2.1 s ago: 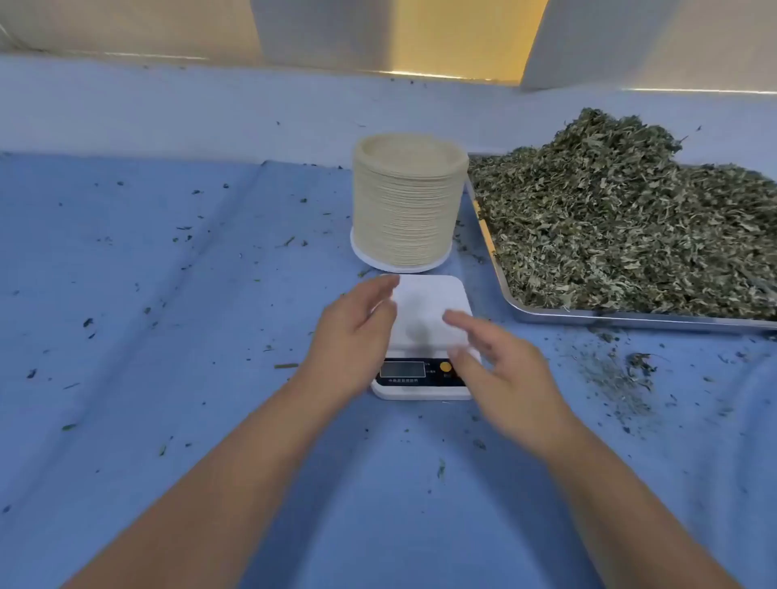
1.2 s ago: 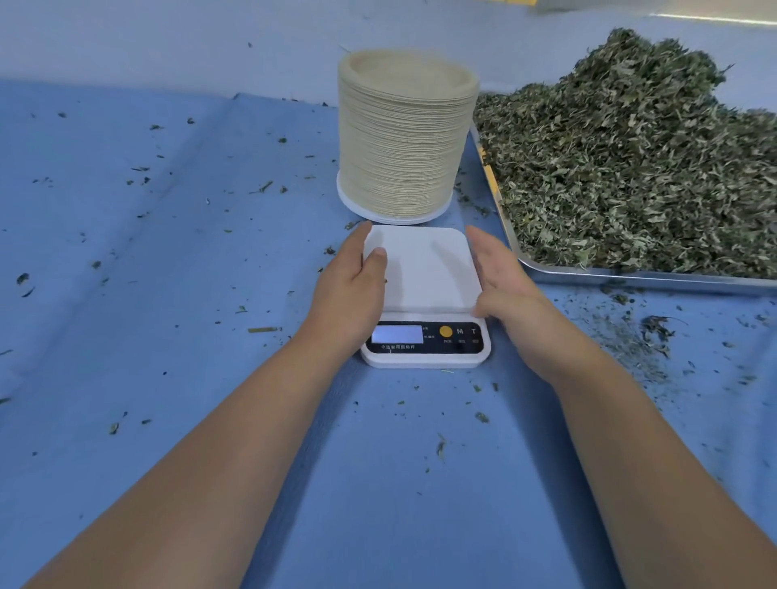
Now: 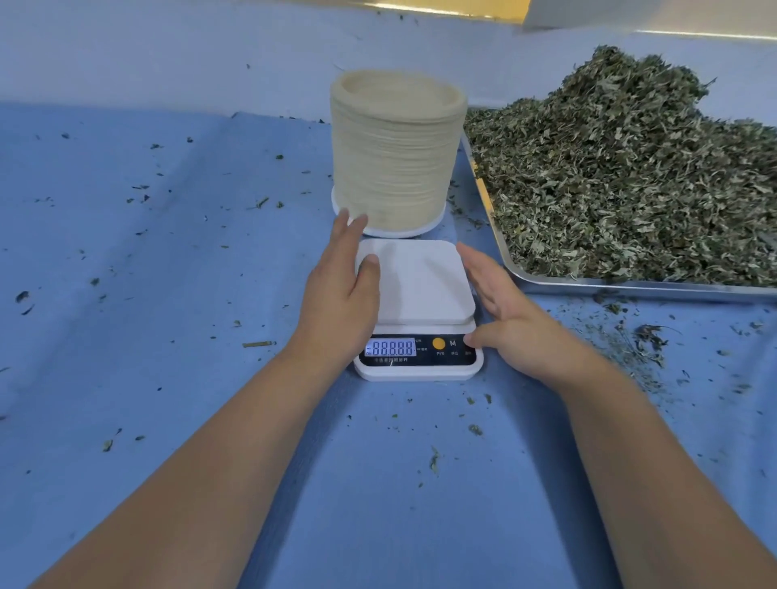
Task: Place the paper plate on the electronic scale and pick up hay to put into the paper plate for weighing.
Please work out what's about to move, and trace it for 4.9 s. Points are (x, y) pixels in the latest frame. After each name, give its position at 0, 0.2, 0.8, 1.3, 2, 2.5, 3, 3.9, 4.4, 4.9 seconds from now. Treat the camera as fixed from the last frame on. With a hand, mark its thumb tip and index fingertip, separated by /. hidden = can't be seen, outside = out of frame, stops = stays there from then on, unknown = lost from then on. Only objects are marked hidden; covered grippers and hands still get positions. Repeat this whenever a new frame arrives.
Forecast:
beige paper plate: (398, 94) (398, 94) (426, 82) (428, 85) (439, 56) (429, 19) (415, 64) (414, 270) stops
beige paper plate: hidden hidden hidden hidden hidden (435, 91) (409, 101) (396, 100) stops
left hand: (364, 255)/(363, 213) (385, 139)/(398, 74) (387, 102)/(406, 85) (402, 96)/(427, 76) (406, 90)/(414, 72) (393, 35)/(412, 5) (345, 84)/(376, 78) (314, 286)/(349, 235) (315, 251)/(330, 236) (332, 257)/(344, 243)
right hand: (466, 343)/(449, 253) (465, 339)/(452, 249) (466, 335)/(452, 252) (462, 334)/(453, 255) (437, 92)/(427, 98) (457, 123)/(457, 126) (448, 118)/(452, 131) (481, 239)/(477, 237) (468, 328)/(483, 254) (464, 336)/(488, 247)

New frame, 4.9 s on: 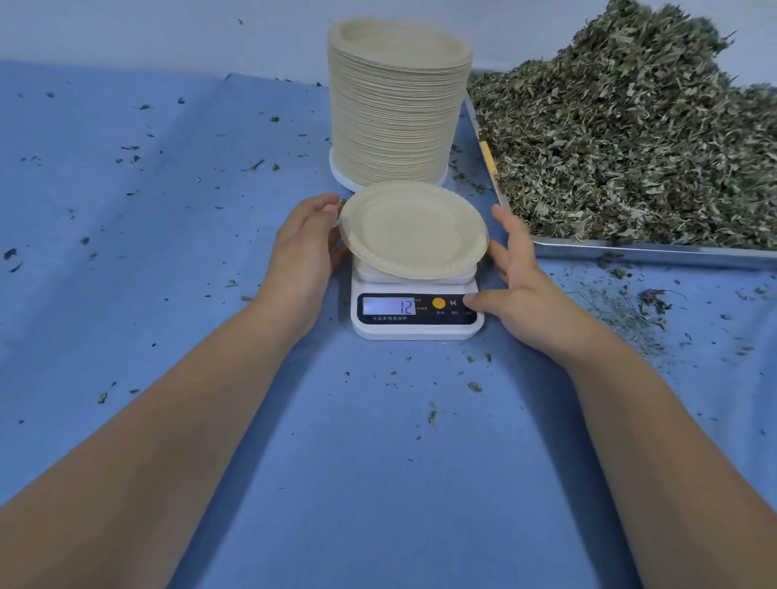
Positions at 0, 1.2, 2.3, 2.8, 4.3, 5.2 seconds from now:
handful of dried hay: hidden hidden (570, 87) (386, 203) (403, 220) (403, 220)
right hand: (464, 297)/(491, 204) (504, 185)/(524, 212) (563, 68)/(558, 98) (373, 184)/(382, 175) (407, 205)/(421, 154) (397, 157)/(403, 160)

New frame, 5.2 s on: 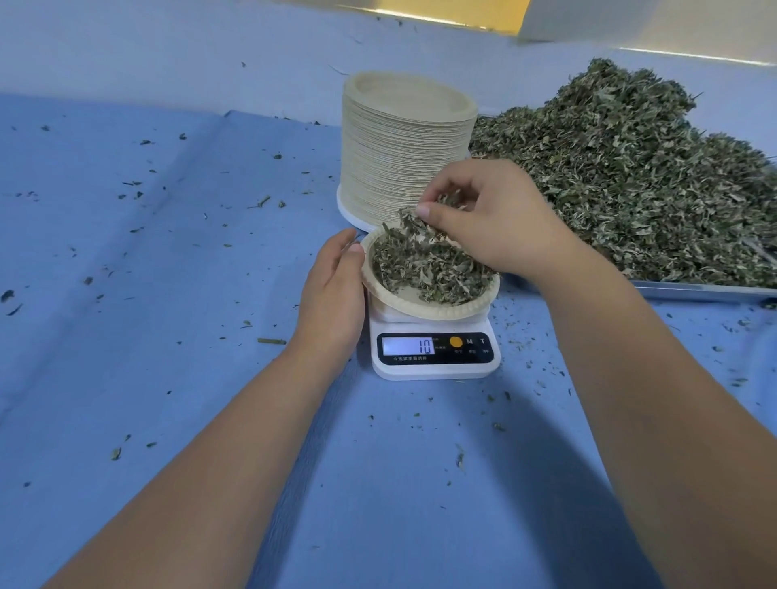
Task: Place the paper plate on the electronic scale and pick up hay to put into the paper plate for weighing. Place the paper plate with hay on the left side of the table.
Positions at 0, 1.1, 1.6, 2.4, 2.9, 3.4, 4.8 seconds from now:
beige paper plate: (429, 271) (429, 271) (429, 271) (429, 271) (429, 271) (426, 267) outside
handful of dried hay: (427, 264) (427, 264) (427, 264) (427, 264) (427, 264) (426, 265) outside
left hand: (356, 247)/(358, 227) (356, 250)/(360, 231) (358, 250)/(362, 232) (361, 250)/(369, 229) (362, 250)/(368, 229) (359, 249)/(347, 232) outside
right hand: (418, 204)/(423, 206) (423, 257)/(429, 258) (427, 212)/(431, 216) (441, 201)/(442, 204) (533, 216)/(532, 201) (487, 257)/(481, 277) outside

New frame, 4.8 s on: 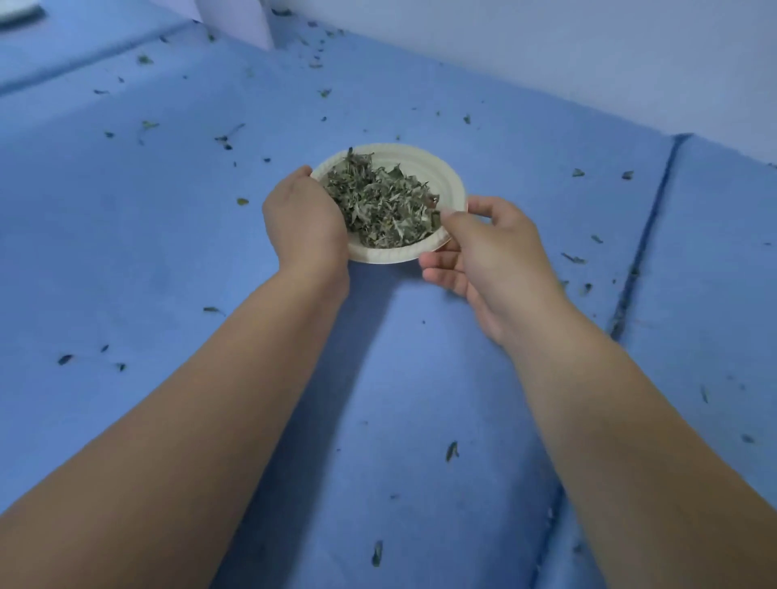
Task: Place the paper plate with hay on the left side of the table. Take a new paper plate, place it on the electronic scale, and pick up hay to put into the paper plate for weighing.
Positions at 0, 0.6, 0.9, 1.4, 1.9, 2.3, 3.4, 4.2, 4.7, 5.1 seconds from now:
beige paper plate: (388, 203) (312, 104) (316, 71) (318, 53) (321, 34) stops
handful of dried hay: (381, 202) (298, 99) (304, 66) (304, 46) (308, 28) (318, 28) (318, 28) (318, 28) hidden hidden
left hand: (312, 197)/(311, 188) (253, 116)/(236, 106) (258, 88)/(262, 83) (243, 96)/(263, 94) (242, 97)/(262, 91) (268, 92)/(275, 79) unknown
right hand: (445, 211)/(449, 206) (339, 116)/(341, 113) (329, 90)/(339, 79) (297, 69)/(309, 59) (311, 47)/(319, 40) (313, 78)/(331, 48) unknown

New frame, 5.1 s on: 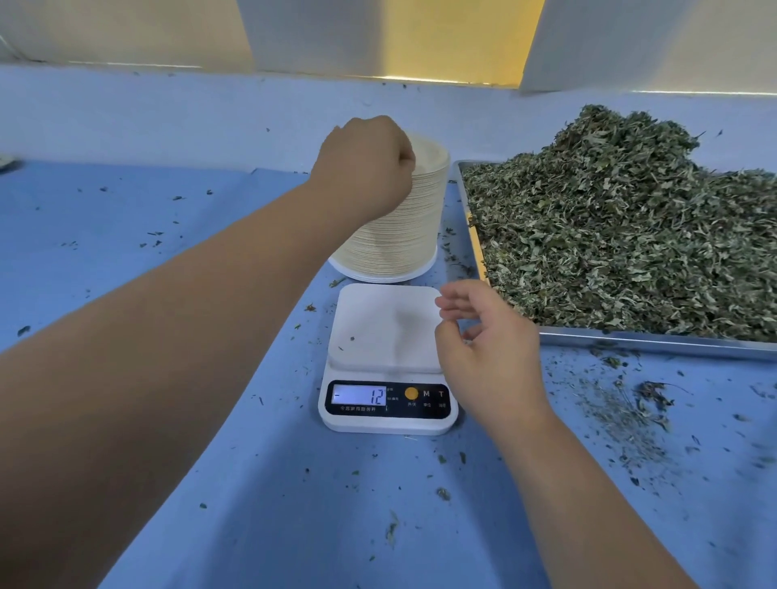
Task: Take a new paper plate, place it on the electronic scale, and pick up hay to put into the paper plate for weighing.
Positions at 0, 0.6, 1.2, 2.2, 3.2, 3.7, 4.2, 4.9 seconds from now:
beige paper plate: (401, 154) (386, 151) (396, 141) (409, 148) (387, 313) (384, 329) (377, 333) (377, 333)
left hand: (389, 157)/(399, 177) (402, 163)/(433, 119) (404, 154)/(425, 118) (332, 161)/(372, 133) (311, 289)/(307, 276) (309, 308)/(309, 301) (315, 277)/(344, 279) (319, 278)/(336, 289)
right hand: (451, 323)/(438, 294) (450, 324)/(433, 297) (449, 325)/(431, 298) (457, 314)/(446, 296) (460, 309)/(446, 301) (460, 306)/(457, 296) (496, 303)/(480, 296) (488, 281)/(508, 304)

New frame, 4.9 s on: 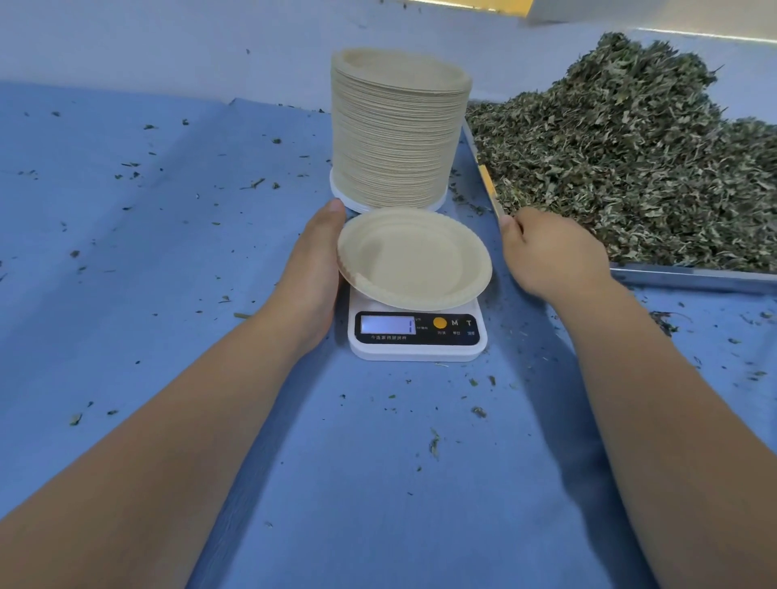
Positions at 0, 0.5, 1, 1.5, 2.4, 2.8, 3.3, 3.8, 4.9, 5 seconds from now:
handful of dried hay: hidden hidden (534, 193) (389, 234) (406, 261) stops
left hand: (340, 205)/(370, 210) (345, 209)/(376, 211) (343, 206)/(364, 203) (340, 209)/(352, 202) stops
right hand: (508, 215)/(525, 239) (497, 216)/(525, 250) (518, 183)/(539, 220) (356, 231)/(378, 231) (532, 208)/(532, 231) (518, 206)/(519, 225) (514, 215)/(529, 251) (510, 219)/(544, 260) (496, 146)/(516, 199) (447, 135)/(473, 192)

